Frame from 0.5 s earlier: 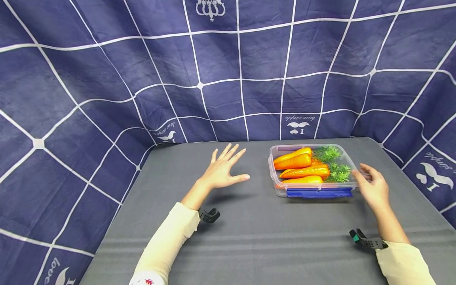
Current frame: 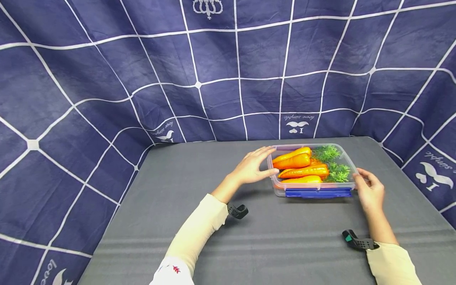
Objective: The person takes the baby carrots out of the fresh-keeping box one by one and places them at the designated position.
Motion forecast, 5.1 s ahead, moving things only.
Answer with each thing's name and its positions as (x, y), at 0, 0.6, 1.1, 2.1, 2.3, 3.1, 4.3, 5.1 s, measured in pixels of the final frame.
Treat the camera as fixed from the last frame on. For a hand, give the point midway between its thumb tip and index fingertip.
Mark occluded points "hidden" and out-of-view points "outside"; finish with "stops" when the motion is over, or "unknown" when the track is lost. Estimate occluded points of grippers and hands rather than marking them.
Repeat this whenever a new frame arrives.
orange carrot with green top: (294, 162) (296, 161) (297, 160) (291, 154) (287, 151) (256, 151) (255, 172) (258, 175)
left hand: (275, 161) (298, 158) (301, 160) (295, 147) (289, 142) (253, 141) (251, 164) (255, 168)

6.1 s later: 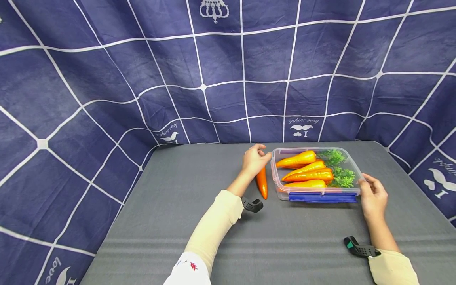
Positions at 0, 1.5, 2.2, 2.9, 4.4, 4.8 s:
orange carrot with green top: (311, 175) (310, 175) (311, 174) (308, 160) (282, 158) (272, 161)
left hand: (267, 151) (328, 177) (328, 176) (318, 157) (278, 145) (269, 148)

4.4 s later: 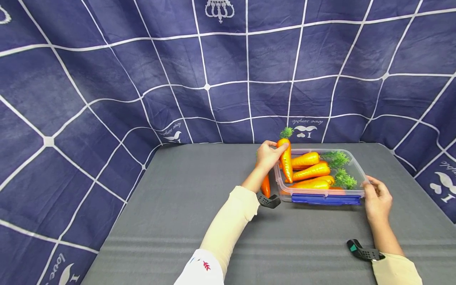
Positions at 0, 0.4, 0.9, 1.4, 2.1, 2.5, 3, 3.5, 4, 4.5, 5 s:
orange carrot with green top: (286, 159) (275, 161) (266, 166) (257, 170) (254, 175) (256, 177) (258, 178) (257, 178) (255, 176) stops
left hand: (282, 146) (272, 149) (261, 154) (253, 159) (249, 164) (251, 166) (253, 167) (251, 163) (258, 153) (281, 144) (305, 154)

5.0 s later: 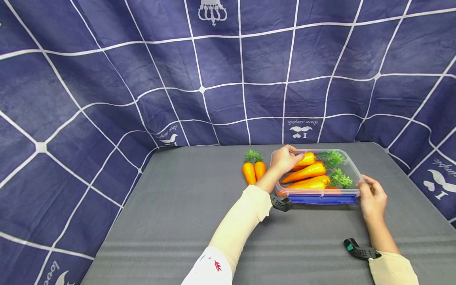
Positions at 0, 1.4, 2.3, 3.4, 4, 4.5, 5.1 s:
orange carrot with green top: (301, 161) (301, 162) (299, 159) (293, 156) (285, 156) (277, 156) (264, 162)
left hand: (300, 154) (303, 162) (304, 157) (293, 148) (283, 147) (274, 147) (260, 152)

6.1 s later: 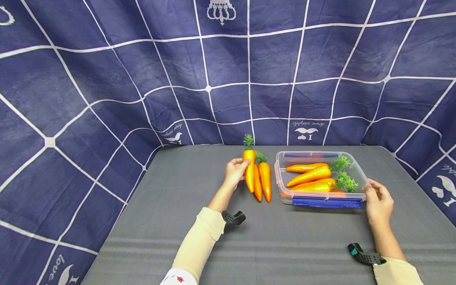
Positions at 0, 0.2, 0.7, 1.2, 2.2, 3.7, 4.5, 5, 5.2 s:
orange carrot with green top: (249, 169) (246, 172) (242, 176) stops
left hand: (246, 161) (242, 163) (239, 168) (239, 173) (242, 164) (298, 158) (312, 167) (313, 175) (312, 175)

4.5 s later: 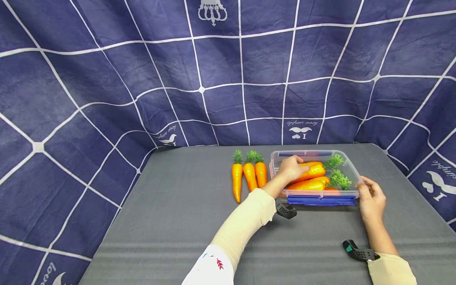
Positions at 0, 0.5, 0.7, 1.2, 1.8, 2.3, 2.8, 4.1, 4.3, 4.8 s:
orange carrot with green top: (308, 173) (307, 173) (306, 173) (304, 166) (302, 161) (298, 158) (285, 159) (253, 177) (247, 180) (230, 181)
left hand: (306, 166) (308, 174) (307, 174) (306, 166) (302, 160) (299, 156) (285, 157) (251, 175) (244, 177) (227, 179)

